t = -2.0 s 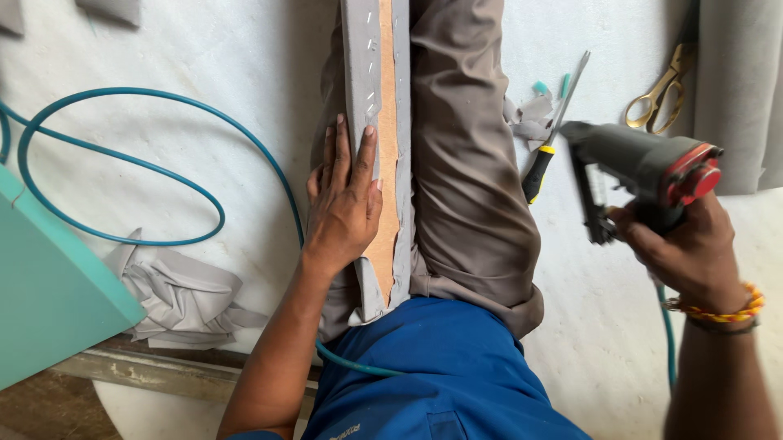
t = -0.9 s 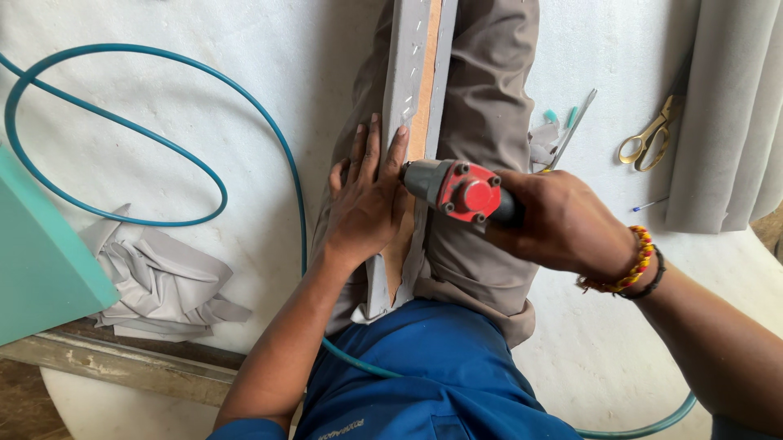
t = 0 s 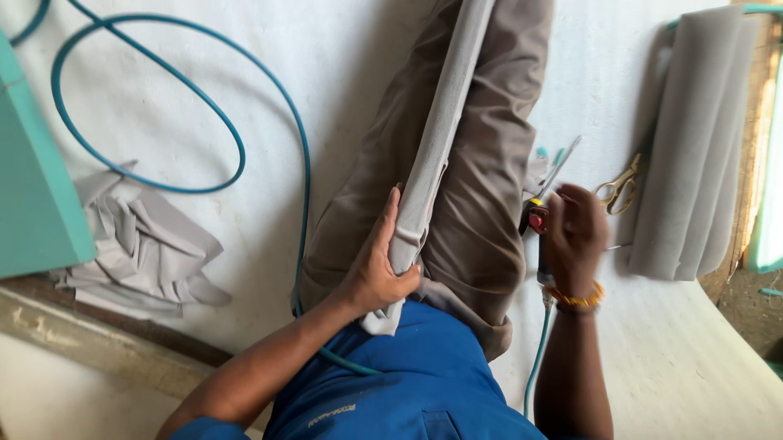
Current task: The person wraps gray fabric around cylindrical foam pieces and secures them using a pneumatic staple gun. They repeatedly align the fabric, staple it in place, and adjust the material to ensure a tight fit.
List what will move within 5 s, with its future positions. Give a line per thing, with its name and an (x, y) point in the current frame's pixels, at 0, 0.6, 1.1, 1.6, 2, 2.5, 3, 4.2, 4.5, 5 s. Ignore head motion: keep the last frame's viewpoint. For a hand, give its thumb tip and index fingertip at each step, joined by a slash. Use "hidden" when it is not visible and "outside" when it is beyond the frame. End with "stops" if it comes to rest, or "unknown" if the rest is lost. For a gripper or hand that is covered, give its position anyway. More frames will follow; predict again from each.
gray fabric-wrapped foam panel: (440, 128) (500, 110) (488, 125) (507, 104) (595, 118) (589, 137) (594, 134) (630, 138) (620, 150) (597, 196)
left hand: (416, 265)/(391, 188) (443, 286)/(448, 212) (429, 274)/(433, 195) (424, 258)/(452, 209) (452, 277)/(462, 218) (429, 270)/(449, 215) (513, 51)/outside outside outside outside
right hand: (552, 203)/(554, 195) (527, 132)/(466, 108) (487, 159)/(471, 125) outside outside outside outside (456, 237)/(493, 158) (520, 202)/(518, 128) unknown

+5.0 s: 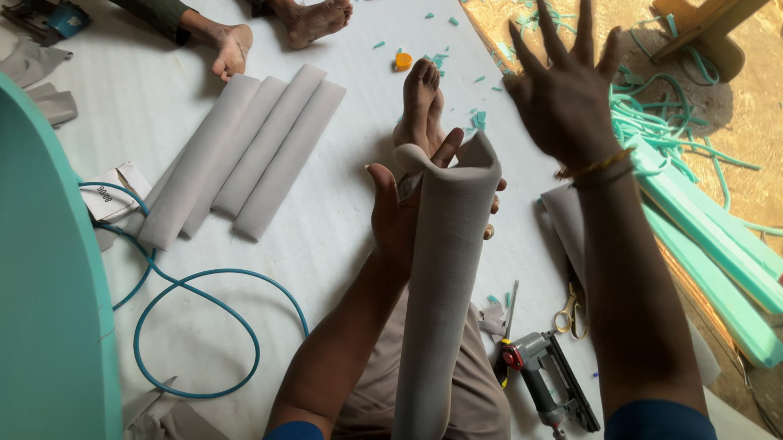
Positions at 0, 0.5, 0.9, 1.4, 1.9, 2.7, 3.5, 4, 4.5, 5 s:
gray fabric-wrapped foam panel: (440, 287) (432, 274) (457, 250) (411, 263) (400, 262) (428, 298) (403, 300) (397, 301) stops
gray and red pneumatic staple gun: (544, 375) (544, 375) (544, 375) (544, 375) (544, 375) (544, 375) (544, 375) (544, 375) (528, 361) (549, 357)
left hand: (362, 166)/(459, 139) (404, 150)/(458, 148) (416, 297)/(401, 260) (394, 315)/(410, 300) (400, 346)/(391, 311) (383, 365)/(395, 337) (397, 368)/(386, 342) (403, 386)/(387, 343) (404, 389)/(391, 338) (404, 394)/(402, 346)
right hand: (514, 70)/(506, 46) (456, 332)/(431, 328) (445, 308)/(450, 293) (439, 303)/(429, 286) (424, 325)/(408, 318) (424, 271)/(448, 247) (387, 282)/(408, 251) (378, 280)/(395, 249) (517, 394)/(534, 374) (554, 386)/(557, 371)

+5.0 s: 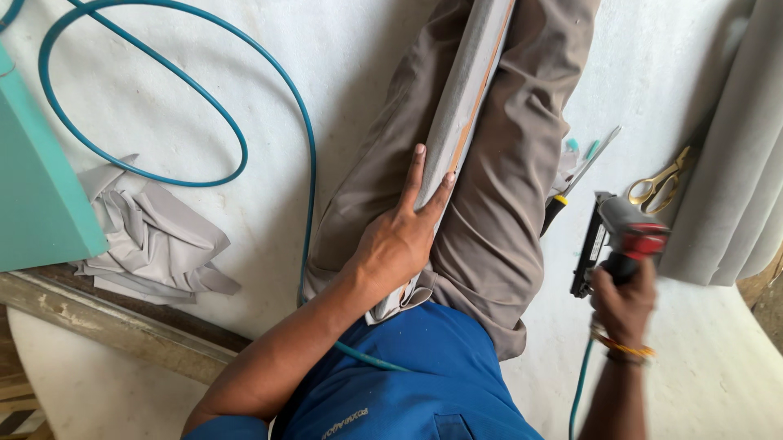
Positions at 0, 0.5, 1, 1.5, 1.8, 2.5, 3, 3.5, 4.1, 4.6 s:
gray fabric-wrapped foam panel: (467, 98) (465, 102) (456, 103) (451, 107) (448, 109) (480, 114) (479, 118) (469, 107) (452, 105) (444, 91)
gray and red pneumatic staple gun: (620, 241) (503, 214) (528, 200) (499, 219) (640, 207) (605, 235) stops
left hand: (426, 223)/(450, 170) (434, 218)/(445, 184) (428, 218)/(446, 178) (428, 209)/(415, 154) (432, 222)/(395, 163) (411, 289)/(414, 191) (414, 301)/(395, 194) (402, 298)/(392, 197) (354, 212)/(392, 174) (353, 234)/(385, 160)
right hand: (598, 268)/(614, 257) (519, 263)/(528, 242) (531, 252)/(534, 219) (515, 261)/(519, 229) (614, 252)/(657, 225) (547, 138)/(599, 84) (522, 42)/outside (475, 43)/(525, 7) (416, 210)/(441, 158) (380, 263)/(410, 191)

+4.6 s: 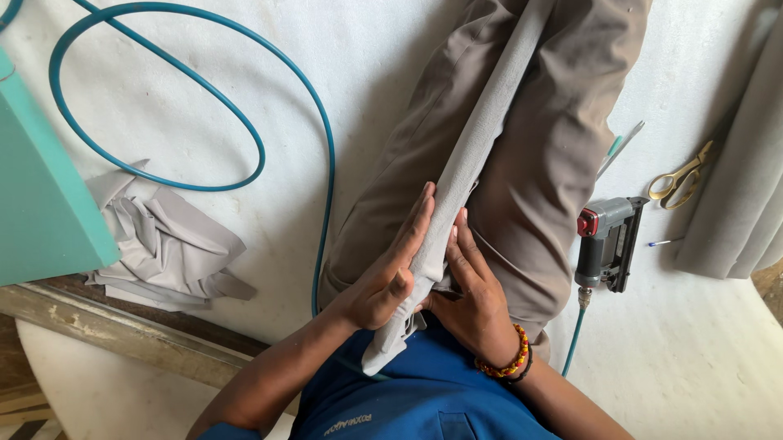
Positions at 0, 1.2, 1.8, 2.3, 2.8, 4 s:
gray and red pneumatic staple gun: (608, 238) (611, 230) (683, 289) (516, 246) (549, 245) (530, 249)
left hand: (401, 279)/(423, 197) (427, 269)/(446, 202) (428, 263)/(452, 207) (420, 262)/(455, 206) (418, 256)/(453, 202) (437, 282)/(422, 203)
right hand: (412, 297)/(445, 225) (574, 246)/(612, 241) (673, 330)/(672, 311) (526, 290)/(524, 281) (556, 289)/(549, 288) (536, 295)/(535, 288)

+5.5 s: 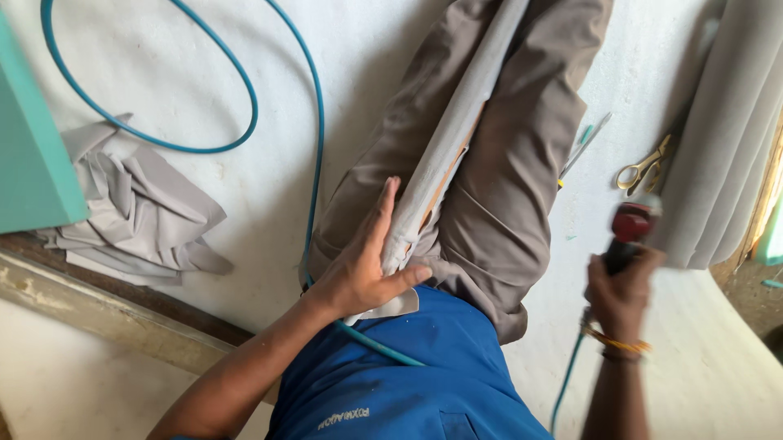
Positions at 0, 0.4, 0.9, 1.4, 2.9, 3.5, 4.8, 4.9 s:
gray and red pneumatic staple gun: (631, 232) (575, 239) (596, 249) (632, 271) (505, 219) (508, 214) (492, 261) (506, 256)
left hand: (426, 275)/(388, 182) (413, 278)/(392, 195) (401, 273)/(409, 202) (399, 265)/(426, 209) (406, 285)/(428, 249) (396, 256)/(393, 198) (391, 252)/(411, 221) (391, 255)/(408, 222)
right hand: (593, 258)/(627, 250) (543, 250)/(565, 248) (580, 260)/(602, 258) (612, 319)/(620, 283) (509, 267)/(512, 254) (507, 259)/(515, 252) (493, 311)/(494, 292) (504, 307)/(505, 289)

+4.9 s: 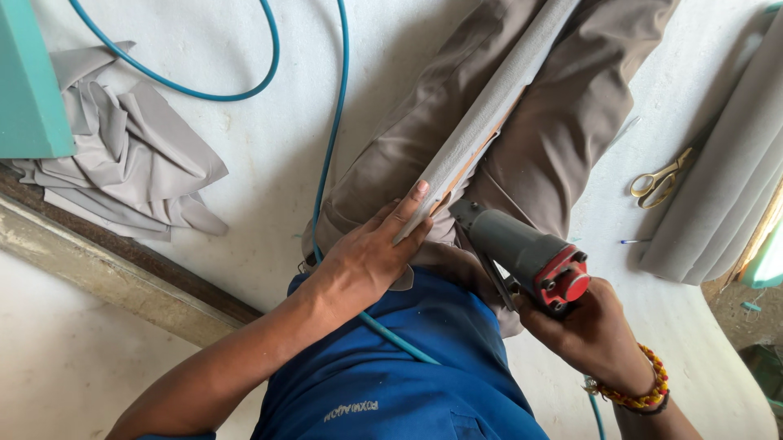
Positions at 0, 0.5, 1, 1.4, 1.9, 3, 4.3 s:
gray fabric-wrapped foam panel: (498, 100) (501, 99) (495, 111) (496, 113) (505, 107) (536, 101) (720, 9)
gray and red pneumatic staple gun: (526, 263) (641, 267) (578, 254) (584, 245) (587, 245) (582, 276) (582, 276)
left hand: (405, 250)/(427, 217) (426, 272)/(443, 227) (419, 234)/(419, 180) (423, 266)/(404, 200) (421, 268)/(432, 225) (426, 271)/(421, 203) (521, 314)/(542, 229)
right hand: (519, 315)/(521, 297) (604, 303)/(622, 275) (535, 263)/(558, 251) (537, 255)/(563, 247) (540, 255)/(567, 247) (560, 98)/(555, 55) (688, 177)/(649, 96)

